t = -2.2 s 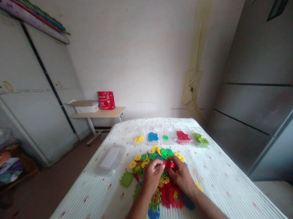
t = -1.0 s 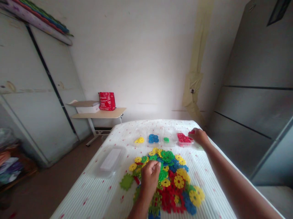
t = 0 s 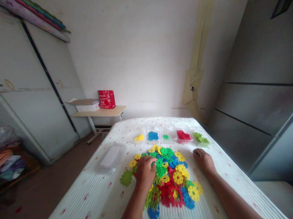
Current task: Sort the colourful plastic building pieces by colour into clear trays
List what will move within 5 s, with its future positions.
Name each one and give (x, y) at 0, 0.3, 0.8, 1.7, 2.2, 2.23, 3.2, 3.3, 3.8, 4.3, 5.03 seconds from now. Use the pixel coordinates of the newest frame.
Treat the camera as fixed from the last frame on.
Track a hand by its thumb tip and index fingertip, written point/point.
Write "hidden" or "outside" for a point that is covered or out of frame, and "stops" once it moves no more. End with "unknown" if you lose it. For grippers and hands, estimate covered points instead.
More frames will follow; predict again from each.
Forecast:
yellow snowflake disc: hidden hidden hidden (181, 168) (181, 168) (181, 168) (183, 163) (186, 161) (191, 161) stops
bunch of red square building pieces: (171, 195) (171, 195) (171, 195) (171, 195) (171, 195) (171, 195) (171, 195) (171, 195) (167, 194) (176, 171) (181, 173)
left hand: (153, 164)/(157, 160) (160, 168)/(160, 160) (163, 173)/(160, 161) (161, 168)/(162, 165) (156, 163)/(161, 164) (156, 163)/(161, 164) (150, 165)/(157, 160) (150, 165)/(157, 160) (142, 160)/(148, 156) (138, 158)/(144, 154) (137, 208)/(138, 189)
right hand: (195, 153)/(194, 155) (194, 154)/(193, 156) (195, 154)/(193, 156) (195, 155)/(194, 156) (195, 155)/(193, 156) (195, 155)/(193, 156) (185, 166)/(184, 163) (188, 163)/(186, 160) (167, 207)/(160, 190) (176, 177)/(171, 171) (160, 181)/(157, 179)

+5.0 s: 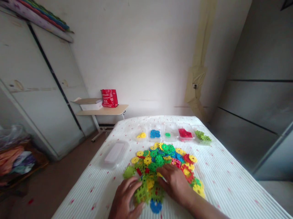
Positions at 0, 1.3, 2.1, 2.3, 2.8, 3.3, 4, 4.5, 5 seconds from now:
lime green square lattice piece: hidden hidden hidden hidden hidden (148, 153) (153, 145) (198, 125) (199, 133)
lime green square lattice piece: (142, 192) (143, 187) (152, 188) stops
left hand: (139, 201)/(141, 184) (136, 198)/(142, 176) (120, 173)/(118, 168) (121, 173)/(121, 168) (122, 173)/(123, 169) (124, 173)/(123, 169) stops
right hand: (161, 177)/(158, 175) (194, 130)/(195, 134) (145, 168)/(143, 167) (143, 171)/(142, 167) (146, 171)/(144, 163) (146, 169)/(145, 162) (154, 154)/(153, 149) (197, 129)/(199, 127) (205, 123)/(206, 126)

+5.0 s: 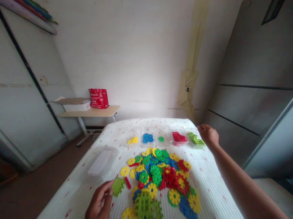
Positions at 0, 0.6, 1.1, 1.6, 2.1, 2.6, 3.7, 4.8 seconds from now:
lime green square lattice piece: (144, 205) (144, 205) (143, 208) (152, 191) (205, 138) (198, 140) hidden hidden
lime green square lattice piece: (156, 210) (156, 210) (156, 210) (156, 210) (156, 210) (156, 210) (158, 212) (164, 167)
lime green square toothed piece: (118, 186) (118, 186) (118, 186) (118, 186) (118, 186) (118, 186) (119, 185) (162, 168)
left hand: (112, 191)/(112, 184) (111, 192)/(113, 183) (111, 191)/(114, 183) (112, 191)/(113, 184) (114, 190)/(114, 185) (115, 190)/(114, 185) (119, 192)/(119, 186) (150, 189)/(154, 179)
right hand: (200, 127)/(200, 130) (172, 176)/(170, 178) outside/(140, 197) (156, 206)/(150, 183) (202, 139)/(205, 137) (208, 138)/(208, 140) outside/(152, 210) (165, 175)/(164, 160)

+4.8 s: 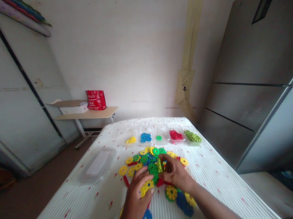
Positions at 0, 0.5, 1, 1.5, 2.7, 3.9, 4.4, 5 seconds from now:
lime green square lattice piece: (161, 164) (189, 127) (191, 135) hidden hidden hidden hidden hidden
lime green square toothed piece: (159, 165) (188, 127) (188, 133) hidden hidden hidden hidden hidden
green snowflake disc: hidden hidden hidden hidden (152, 161) (160, 136) stops
green snowflake disc: hidden hidden hidden hidden hidden (163, 150) (162, 146) (160, 134)
left hand: (147, 186)/(151, 176) (129, 173)/(131, 169) (128, 174)/(130, 171) (122, 174)/(125, 171) (154, 162)/(155, 160) (157, 136)/(158, 140) (161, 145)/(162, 145) (160, 130)/(159, 129)
right hand: (162, 172)/(160, 157) (189, 125)/(191, 123) (202, 132)/(202, 134) (175, 157)/(172, 156) (176, 156)/(174, 157) stops

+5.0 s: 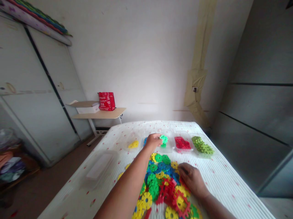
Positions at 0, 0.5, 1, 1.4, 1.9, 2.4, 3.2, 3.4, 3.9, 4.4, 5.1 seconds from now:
blue snowflake disc: hidden hidden hidden (173, 173) (174, 170) (156, 139) (149, 143) stops
yellow snowflake disc: hidden hidden (129, 168) (129, 168) (129, 168) (129, 168) (129, 168) (129, 168) (129, 168) (131, 167) (135, 165)
left hand: (164, 137)/(163, 135) (146, 160)/(151, 160) (124, 182)/(128, 180) (125, 180)/(129, 179) (124, 181)/(129, 180) (124, 181)/(129, 179) (123, 179)/(128, 175) (127, 173)/(130, 166) (126, 170)/(130, 167) (134, 177)/(139, 172) (131, 160)/(133, 158)
right hand: (180, 168)/(178, 171) (180, 170)/(177, 171) (182, 181)/(177, 176) (179, 177)/(172, 174) (177, 175)/(176, 173) (157, 139)/(158, 138) (173, 155)/(173, 158) (183, 166)/(183, 167) (180, 168)/(179, 170) stops

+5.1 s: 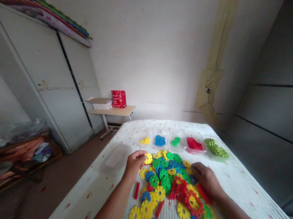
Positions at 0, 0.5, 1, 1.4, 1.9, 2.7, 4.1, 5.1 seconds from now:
yellow snowflake disc: (148, 159) (146, 140) (146, 140) (146, 140) (146, 140) (146, 140) (146, 140) hidden
green snowflake disc: (170, 156) (170, 156) (170, 155) (171, 156) (177, 140) (178, 144) stops
yellow snowflake disc: (143, 173) (143, 173) (143, 173) (143, 173) (143, 173) (141, 175) (136, 170) (145, 141)
left hand: (146, 154)/(147, 152) (141, 151)/(141, 149) (139, 168)/(141, 167) (139, 168)/(141, 168) (139, 169)/(142, 168) (141, 175)/(146, 171) (132, 172)/(135, 165) (140, 158)/(140, 157)
right hand: (193, 169)/(191, 171) (193, 168)/(191, 171) (173, 157)/(169, 153) (172, 158)/(169, 153) (179, 141)/(177, 140) (200, 168)/(198, 169) (200, 169)/(197, 170) (198, 166)/(194, 165)

